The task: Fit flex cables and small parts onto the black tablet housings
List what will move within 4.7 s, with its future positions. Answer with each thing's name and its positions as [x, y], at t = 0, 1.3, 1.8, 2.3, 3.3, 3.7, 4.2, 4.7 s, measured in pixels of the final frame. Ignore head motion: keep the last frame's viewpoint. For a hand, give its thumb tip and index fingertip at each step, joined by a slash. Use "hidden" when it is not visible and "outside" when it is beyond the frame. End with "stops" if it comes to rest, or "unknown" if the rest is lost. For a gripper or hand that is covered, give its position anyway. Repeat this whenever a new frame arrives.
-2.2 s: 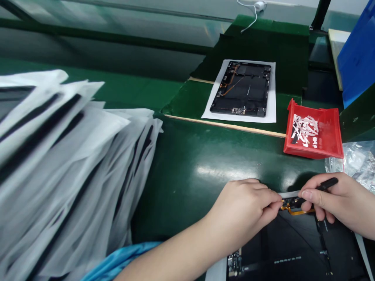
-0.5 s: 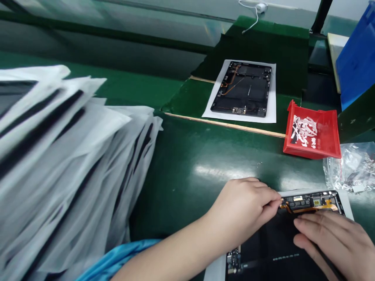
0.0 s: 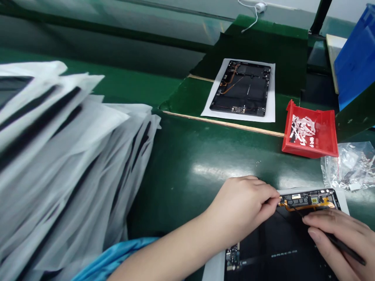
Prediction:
black tweezers: [333, 239] [319, 224] [317, 219] [330, 216] [324, 242] [296, 220] stops
left hand: [274, 198]/[277, 203] [274, 210]/[272, 220] [274, 208]/[271, 218] [277, 210]/[277, 215] stops
right hand: [314, 232]/[307, 226] [303, 225]/[293, 220] [299, 218]/[289, 215] [308, 210]/[301, 218] [309, 235]/[296, 225] [302, 245]/[290, 228] [316, 244]/[293, 231] [315, 245]/[296, 233]

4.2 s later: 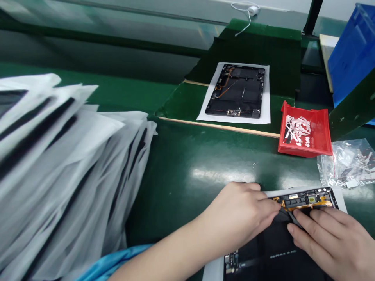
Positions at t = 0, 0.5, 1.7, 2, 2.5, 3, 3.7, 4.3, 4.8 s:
black tweezers: [294, 220] [295, 220] [293, 218] [293, 218] [310, 245] [313, 248] [311, 250] [308, 255] [307, 255]
right hand: [314, 243]/[291, 231] [313, 244]/[294, 233] [301, 235]/[290, 227] [301, 238]/[292, 227] [299, 235]/[291, 226] [300, 233]/[291, 225] [298, 231]/[288, 224] [297, 230]/[286, 224] [295, 230]/[284, 223]

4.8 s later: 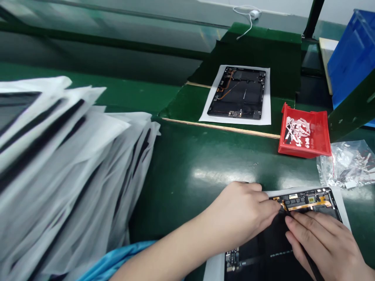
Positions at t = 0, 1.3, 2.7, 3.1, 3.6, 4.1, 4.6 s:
black tweezers: [306, 254] [300, 258] [303, 256] [306, 257] [311, 258] [322, 262] [324, 264]
left hand: [279, 210]/[278, 211] [278, 210]/[277, 211] [277, 209]/[273, 212] [276, 209]/[271, 212] [278, 211]/[276, 210] [284, 219]/[284, 213] [279, 218]/[285, 210]
right hand: [294, 229]/[284, 222] [292, 237]/[283, 224] [297, 240]/[287, 233] [300, 240]/[289, 233] [305, 240]/[293, 233] [312, 240]/[301, 234] [313, 238]/[301, 231]

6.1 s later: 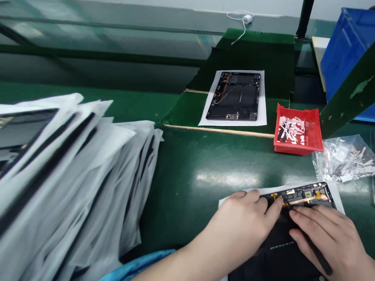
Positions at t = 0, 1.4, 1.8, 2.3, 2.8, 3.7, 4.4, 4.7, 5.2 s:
black tweezers: [311, 244] [309, 242] [313, 244] [308, 249] [307, 247] stops
left hand: [271, 213]/[279, 199] [270, 200]/[269, 193] [267, 196]/[269, 196] [262, 203]/[262, 209] stops
right hand: [296, 226]/[288, 216] [297, 229]/[289, 220] [301, 223]/[289, 215] [292, 233]/[280, 227] [292, 229]/[280, 223] [288, 229]/[280, 222] [289, 228]/[280, 224] [290, 229]/[281, 225] [288, 228]/[279, 221]

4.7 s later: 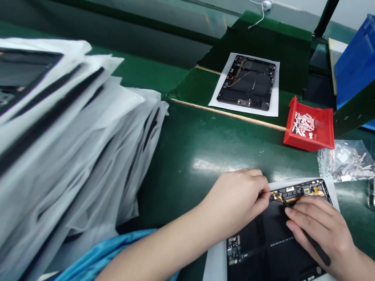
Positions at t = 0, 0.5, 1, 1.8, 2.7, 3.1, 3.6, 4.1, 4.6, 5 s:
black tablet housing: [277, 234] [277, 234] [277, 234] [277, 234] [277, 234] [277, 234] [277, 234] [284, 242] [284, 233] [277, 247]
white protective sheet: [217, 262] [217, 262] [217, 262] [217, 262] [217, 262] [217, 262] [217, 262] outside [220, 277] outside
black tweezers: [307, 235] [306, 235] [307, 237] [295, 224] [298, 232] [278, 227] [280, 219] [364, 213] outside outside
left hand: [263, 193]/[263, 200] [263, 192]/[263, 199] [262, 192]/[263, 200] [264, 192]/[264, 198] [267, 191]/[266, 196] [267, 193]/[267, 196] [268, 192]/[269, 198] [270, 183]/[268, 183] [270, 184]/[267, 193] [276, 213]/[277, 201]
right hand: [292, 217]/[284, 213] [290, 217]/[282, 210] [290, 219]/[281, 211] [299, 215]/[288, 200] [297, 199]/[285, 200] [293, 205]/[283, 206] [295, 208]/[284, 204] [357, 205]/[360, 191] [337, 238]/[337, 223] [341, 237]/[334, 236]

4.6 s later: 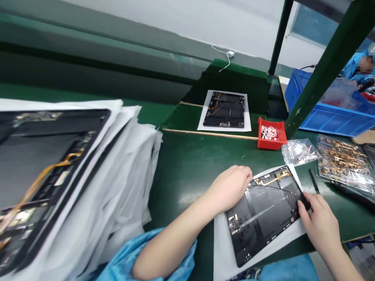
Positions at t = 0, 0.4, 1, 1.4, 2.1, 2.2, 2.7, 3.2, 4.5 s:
black tablet housing: [267, 211] [262, 217] [269, 225] [272, 228] [279, 215] [278, 214] [273, 219] [273, 218] [268, 203]
white protective sheet: [224, 246] [218, 256] outside outside outside outside outside outside [290, 213]
left hand: [250, 176]/[250, 184] [255, 186]/[257, 184] [247, 205]/[249, 208] [246, 221]/[244, 208] [252, 219]/[252, 207] [246, 217]/[247, 209] [238, 230]/[240, 214] [239, 229]/[238, 221] [240, 210]/[241, 212]
right hand: [302, 202]/[302, 195] [303, 199]/[301, 203] [301, 183]/[297, 187] [298, 187]/[295, 188] [303, 224]/[291, 219] [303, 224]/[292, 218] [300, 228]/[300, 214] [293, 185]/[292, 188] [292, 161]/[289, 158]

